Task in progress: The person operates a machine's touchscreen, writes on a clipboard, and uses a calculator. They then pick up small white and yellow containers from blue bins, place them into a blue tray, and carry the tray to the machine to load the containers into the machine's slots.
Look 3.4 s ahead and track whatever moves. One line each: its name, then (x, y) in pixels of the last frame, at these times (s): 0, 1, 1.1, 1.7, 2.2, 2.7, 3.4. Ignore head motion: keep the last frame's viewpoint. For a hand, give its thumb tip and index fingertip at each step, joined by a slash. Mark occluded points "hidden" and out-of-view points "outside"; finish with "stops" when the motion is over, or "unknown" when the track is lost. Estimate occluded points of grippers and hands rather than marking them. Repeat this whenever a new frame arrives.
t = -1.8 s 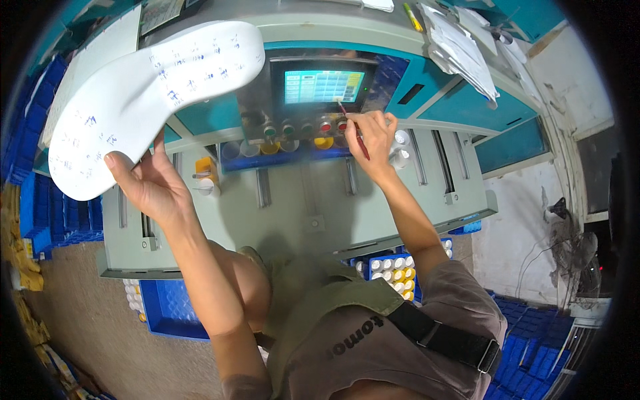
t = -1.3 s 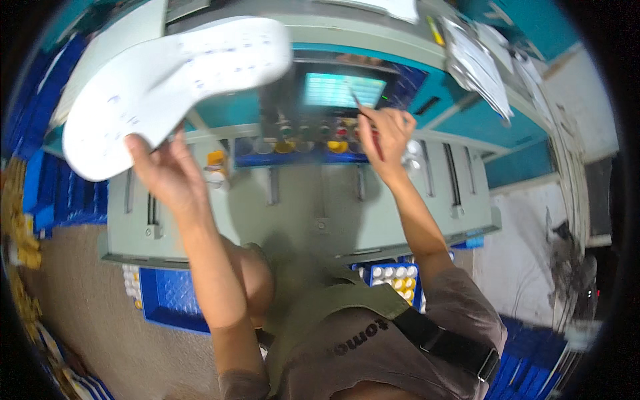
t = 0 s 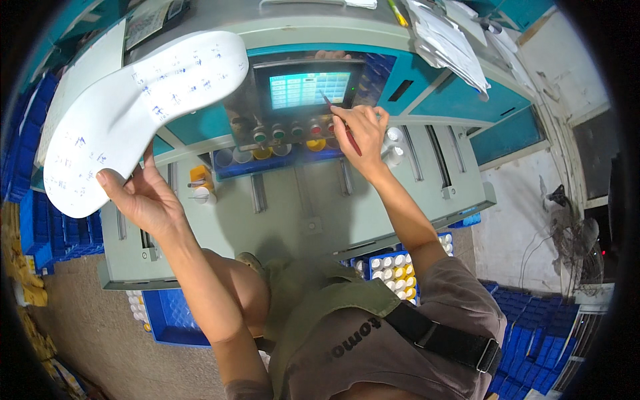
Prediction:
red-handled stylus tool: (344, 127) (351, 122) (348, 118) (337, 123) (317, 127) (327, 120) (314, 120)
right hand: (340, 122)/(337, 114) (346, 115)/(344, 106) (344, 111)/(342, 102) (331, 119)/(329, 108) (311, 122)/(309, 113) (320, 116)/(320, 107) (309, 115)/(306, 105)

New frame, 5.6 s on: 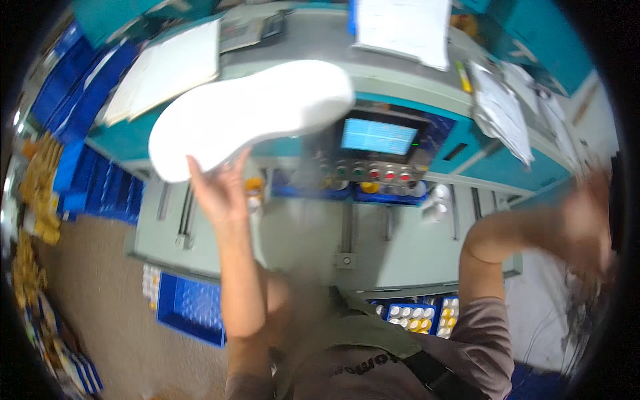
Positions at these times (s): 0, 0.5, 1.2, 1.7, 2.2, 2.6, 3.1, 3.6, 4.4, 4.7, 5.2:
white shoe sole with handwriting: (245, 108) (311, 42) (317, 51) (319, 50) (319, 50) (320, 50) (320, 50) (320, 50) (318, 49) (317, 44) (316, 42)
green and yellow pen: (463, 76) (456, 32) outside outside outside outside outside outside (451, 51) (453, 61) (453, 61)
left hand: (189, 157)/(198, 142) (281, 32)/(282, 55) (327, 52)/(316, 27) (334, 52)/(316, 36) (334, 51)/(316, 35) (333, 52)/(315, 35) (333, 52)/(315, 34) (331, 53)/(315, 34) (323, 53)/(315, 31) (326, 54)/(316, 24) (277, 244)/(261, 236)

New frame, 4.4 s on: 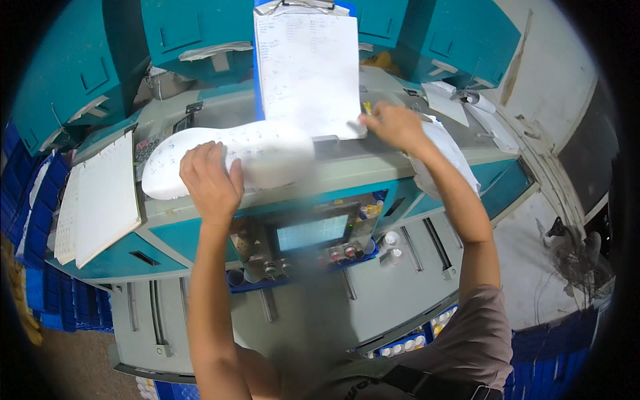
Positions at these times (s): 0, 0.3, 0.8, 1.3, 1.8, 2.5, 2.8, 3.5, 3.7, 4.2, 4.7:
white shoe sole with handwriting: (230, 157) (224, 149) (221, 144) stops
left hand: (235, 163)/(220, 144) (238, 164)/(218, 140) (250, 349)/(234, 343) (246, 367)/(223, 360) (265, 381)/(231, 372) (282, 392)/(243, 389) (283, 389)/(239, 391) stops
right hand: (358, 120)/(380, 121) (344, 169)/(356, 156) stops

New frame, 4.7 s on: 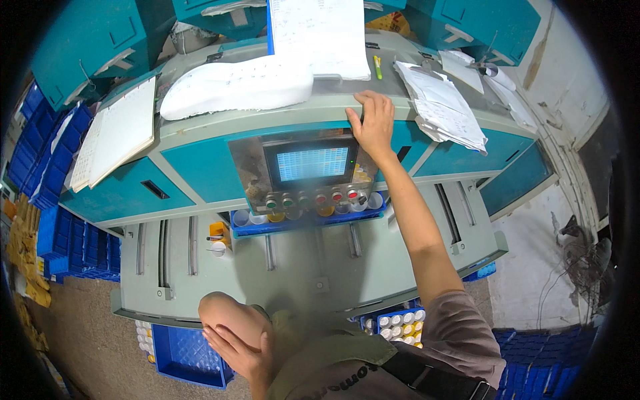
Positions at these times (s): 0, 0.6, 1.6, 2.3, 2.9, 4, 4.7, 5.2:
desktop calculator: hidden hidden hidden (169, 80) (202, 78) (268, 190) (227, 195) (243, 201)
left hand: (266, 333)/(217, 325) (264, 333)/(217, 326) (270, 335)/(259, 320) (245, 231)/(230, 215) (184, 222)/(177, 219) (252, 235)/(236, 201) (231, 230)/(223, 216) (235, 229)/(231, 215)

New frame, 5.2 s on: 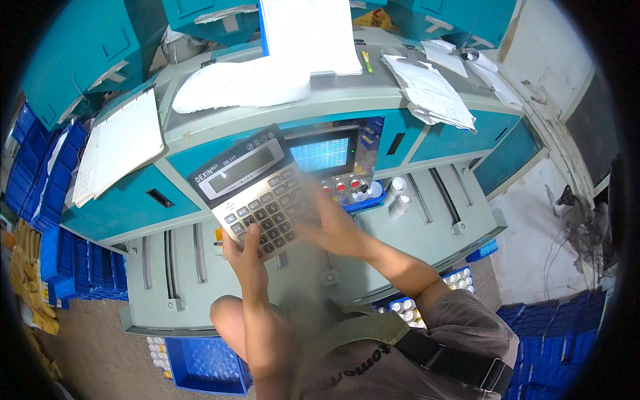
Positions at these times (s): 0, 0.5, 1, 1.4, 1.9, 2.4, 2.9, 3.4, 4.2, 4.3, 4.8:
green and yellow pen: (367, 61) (367, 61) (367, 61) (367, 61) (367, 61) (367, 61) (367, 61) (366, 59) (327, 55) (326, 51) (308, 53)
desktop calculator: (256, 195) (270, 197) (271, 195) (274, 191) (262, 194) (264, 196) (246, 198) (145, 130) (147, 121) stops
left hand: (251, 224)/(244, 212) (265, 230)/(253, 213) (266, 237)/(251, 214) (278, 233)/(251, 212) (267, 216)/(251, 209) (247, 220)/(247, 210) (216, 226)/(225, 211) (116, 130)/(128, 145) (288, 64)/(277, 57) (288, 64)/(279, 58) (283, 63)/(274, 61)
right hand: (295, 231)/(299, 171) (304, 232)/(306, 176) (305, 228)/(305, 177) (294, 208)/(301, 180) (303, 227)/(297, 179) (316, 229)/(295, 177) (358, 88)/(359, 79) (371, 64)/(374, 64) (326, 59)/(326, 54) (317, 51)/(318, 48) (296, 51)/(298, 49)

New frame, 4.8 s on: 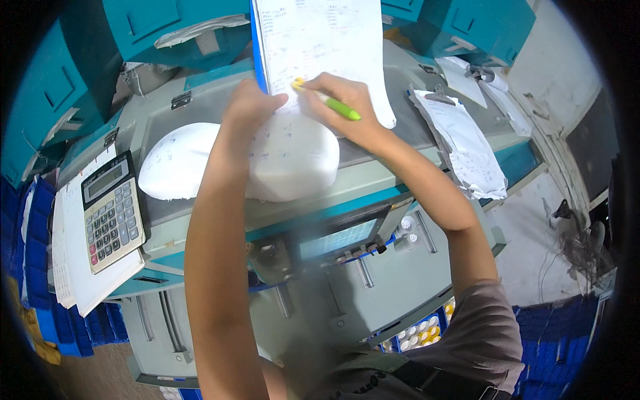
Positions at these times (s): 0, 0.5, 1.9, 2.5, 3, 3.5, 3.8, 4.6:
green and yellow pen: (328, 100) (336, 98) (346, 94) (330, 94) (372, 108) (360, 78) (333, 81) (336, 83)
left hand: (284, 100)/(270, 94) (282, 99)/(270, 96) (280, 99)/(267, 94) (282, 98)/(268, 96) (281, 96)/(269, 93) (275, 88)/(266, 88) (272, 84)/(265, 88) (271, 84)/(265, 86)
right hand: (310, 96)/(312, 90) (314, 90)/(319, 89) (314, 93)/(317, 91) (312, 88)/(317, 85) (349, 94)/(350, 86) (337, 63)/(311, 65) (304, 73)/(305, 73) (303, 80)/(315, 81)

